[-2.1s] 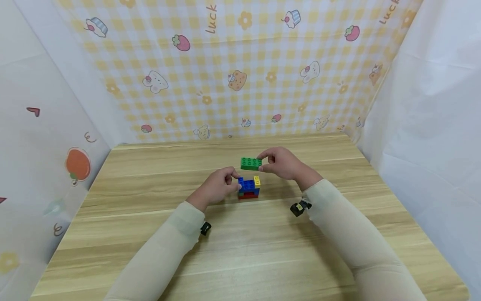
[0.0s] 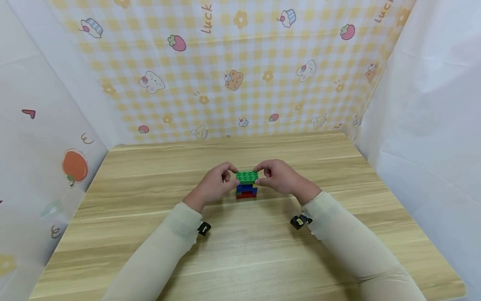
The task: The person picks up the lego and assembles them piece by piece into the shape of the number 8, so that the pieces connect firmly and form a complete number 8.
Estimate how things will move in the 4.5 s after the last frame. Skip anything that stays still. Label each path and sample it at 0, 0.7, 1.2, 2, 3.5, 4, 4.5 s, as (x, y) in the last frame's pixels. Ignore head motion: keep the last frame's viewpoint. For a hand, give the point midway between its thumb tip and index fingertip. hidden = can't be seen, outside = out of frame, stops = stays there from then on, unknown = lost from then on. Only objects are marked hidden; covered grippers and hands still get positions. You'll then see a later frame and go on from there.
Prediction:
left hand: (236, 178) (236, 179) (235, 180) (235, 177) (234, 188) stops

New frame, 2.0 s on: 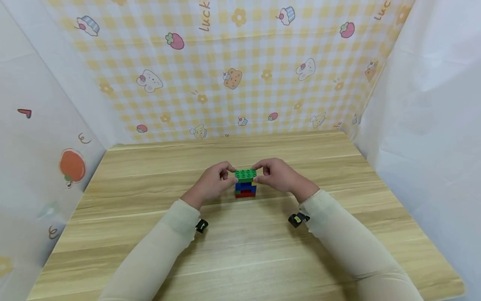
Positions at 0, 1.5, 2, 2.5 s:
left hand: (234, 177) (233, 187) stops
right hand: (249, 175) (247, 174) (246, 180) (247, 186)

